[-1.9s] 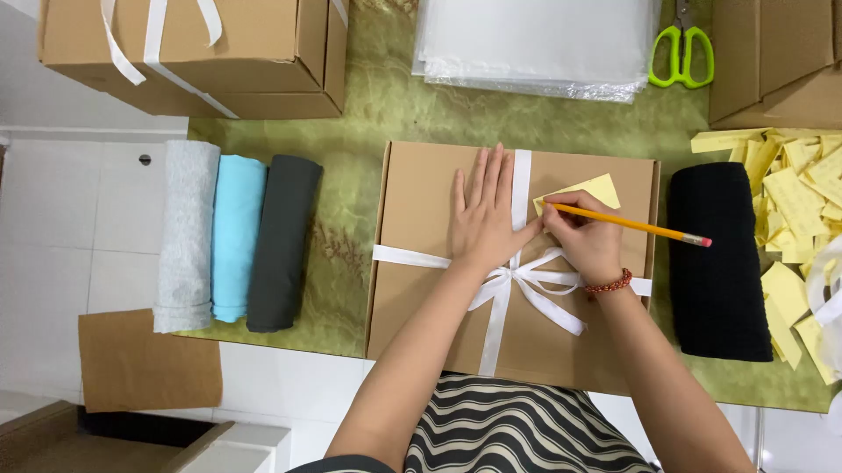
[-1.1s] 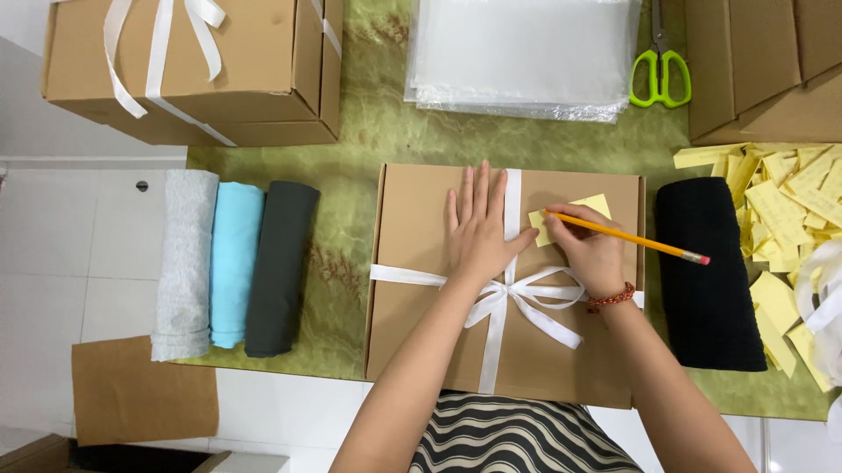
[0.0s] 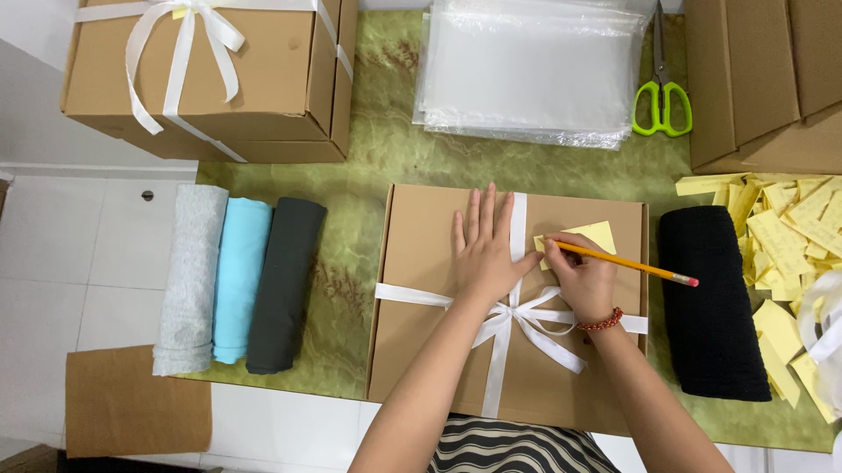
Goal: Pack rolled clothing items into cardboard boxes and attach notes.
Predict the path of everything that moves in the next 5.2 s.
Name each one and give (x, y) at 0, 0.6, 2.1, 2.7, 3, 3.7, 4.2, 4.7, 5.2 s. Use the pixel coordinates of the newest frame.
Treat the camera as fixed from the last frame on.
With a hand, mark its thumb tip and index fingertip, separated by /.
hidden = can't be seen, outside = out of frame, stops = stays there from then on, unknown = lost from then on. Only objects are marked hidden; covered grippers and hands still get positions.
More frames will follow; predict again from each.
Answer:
yellow pencil: (620, 260) (623, 260) (636, 268) (628, 262) (630, 265) (631, 265) (645, 263) (640, 259) (639, 263)
right hand: (547, 243)/(547, 241) (551, 245)/(549, 242) (567, 237)/(569, 228) (559, 242)/(556, 237) (562, 242)/(561, 237) (566, 242)/(562, 237) (571, 235)/(573, 226) (565, 236)/(562, 230) (569, 236)/(565, 233)

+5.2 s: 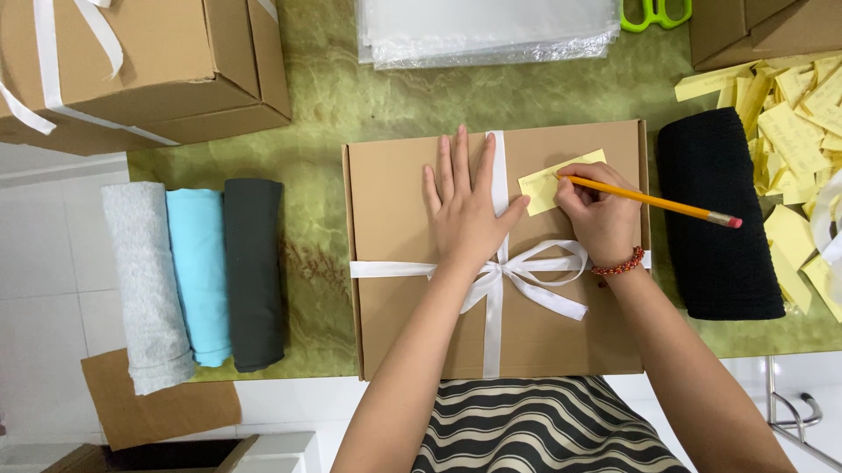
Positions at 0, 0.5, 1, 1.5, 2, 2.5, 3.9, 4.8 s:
yellow pencil: (649, 200) (647, 202) (652, 200) (646, 203) (668, 190) (664, 196) (686, 185) (683, 190)
right hand: (565, 179)/(560, 176) (566, 181)/(561, 178) (569, 180)/(565, 176) (567, 176)/(563, 172) (577, 177)/(573, 172) (580, 177)/(575, 173) (595, 169)/(589, 163) (597, 169)/(591, 165)

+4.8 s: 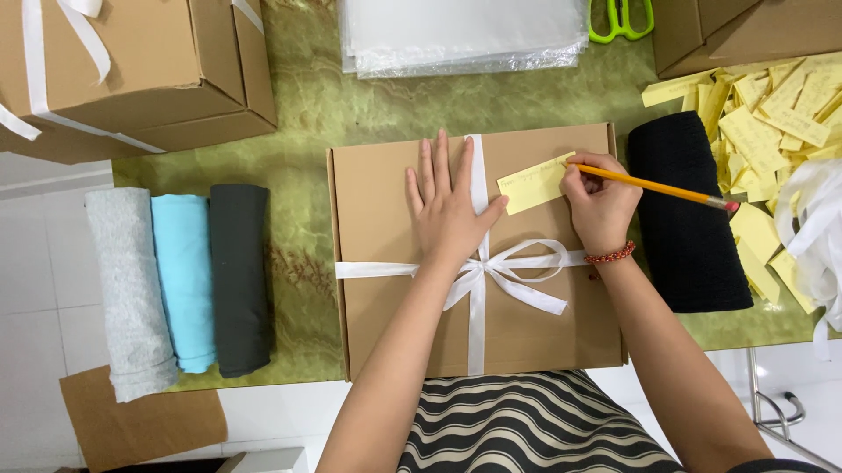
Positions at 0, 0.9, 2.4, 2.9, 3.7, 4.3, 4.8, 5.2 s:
yellow pencil: (651, 185) (670, 191) (588, 198) (595, 192) (641, 173) (607, 178) stops
right hand: (571, 168)/(566, 164) (598, 151)/(591, 145) (509, 183)/(510, 181) (518, 185)/(516, 182) (550, 168)/(551, 155) (529, 182)/(525, 177) (529, 180)/(524, 178) (531, 172)/(527, 169)

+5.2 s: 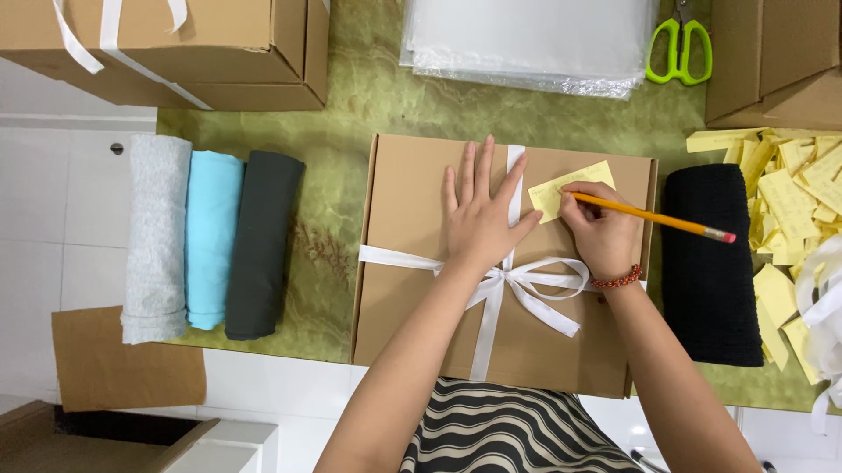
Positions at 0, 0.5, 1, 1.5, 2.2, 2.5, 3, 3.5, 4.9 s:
yellow pencil: (647, 215) (649, 213) (654, 214) (654, 216) (656, 213) (655, 214) (657, 219) (667, 214) (675, 211)
right hand: (568, 197)/(566, 192) (570, 196)/(567, 194) (574, 198)/(571, 194) (576, 195)/(573, 192) (578, 194)/(574, 190) (578, 194)/(575, 190) (579, 195)/(578, 190) (583, 194)/(583, 189) (594, 194)/(591, 189)

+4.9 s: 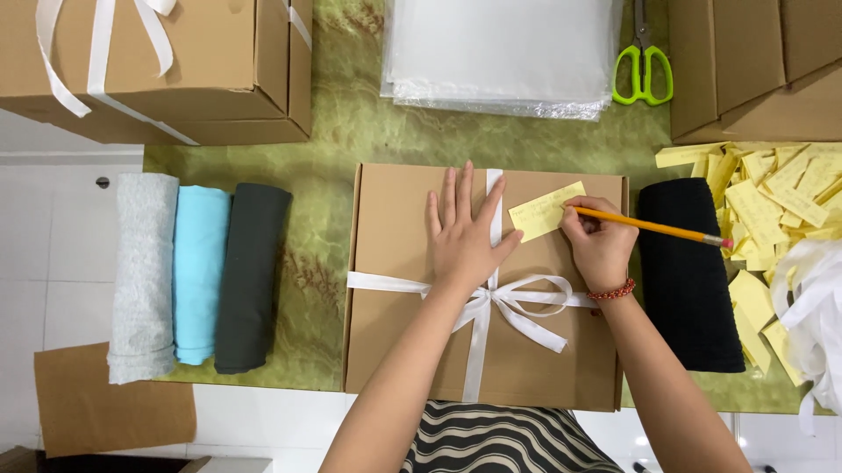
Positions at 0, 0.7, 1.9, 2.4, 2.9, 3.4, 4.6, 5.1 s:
yellow pencil: (647, 225) (673, 231) (653, 224) (654, 224) (649, 227) (652, 225) (655, 230) (684, 226)
left hand: (520, 234)/(501, 179) (517, 238)/(508, 181) (513, 232)/(522, 197) (512, 232)/(521, 200) (511, 232)/(520, 201) (510, 231)/(519, 201) (509, 232)/(516, 203) (509, 234)/(507, 199)
right hand: (571, 212)/(568, 207) (582, 211)/(587, 199) (573, 211)/(570, 206) (576, 210)/(573, 205) (575, 206)/(572, 202) (577, 205)/(575, 200) (581, 208)/(580, 203) (596, 205)/(592, 202)

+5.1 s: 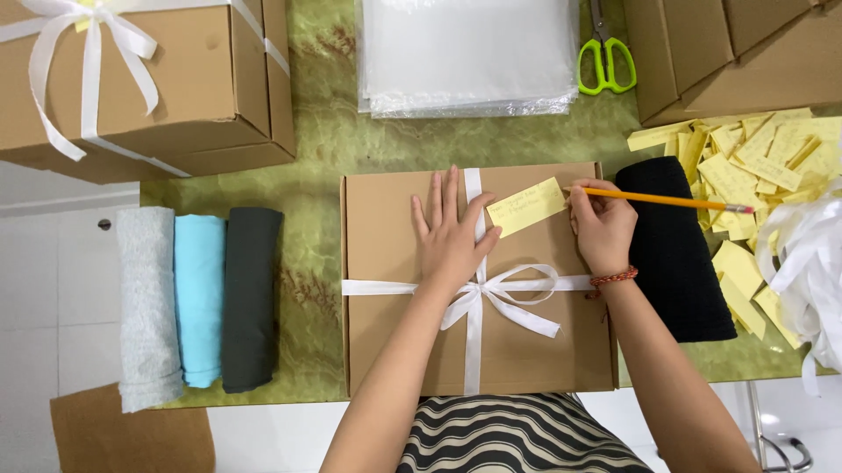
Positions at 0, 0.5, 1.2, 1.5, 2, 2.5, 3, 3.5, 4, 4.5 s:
yellow pencil: (659, 198) (718, 230) (736, 231) (730, 221) (741, 214) stops
yellow paper note: (526, 208) (526, 208) (526, 208) (526, 208) (526, 208) (541, 211) (547, 209) (559, 222) (511, 249) (505, 248)
left hand: (497, 229)/(491, 195) (501, 230)/(490, 206) (499, 233)/(486, 206) (503, 237)/(491, 213) (512, 238)/(497, 213) (513, 237)/(497, 212) (514, 234)/(499, 202) (504, 218)/(494, 201) (482, 214)/(476, 199) (343, 273)/(336, 261)
right hand: (577, 190)/(574, 188) (696, 269)/(694, 294) (722, 265)/(728, 286) (715, 259)/(727, 275) (586, 202)/(587, 184) (576, 204)/(579, 193) (584, 208)/(585, 188) (598, 222)/(599, 209) (546, 249)/(543, 237) (632, 245)/(646, 226)

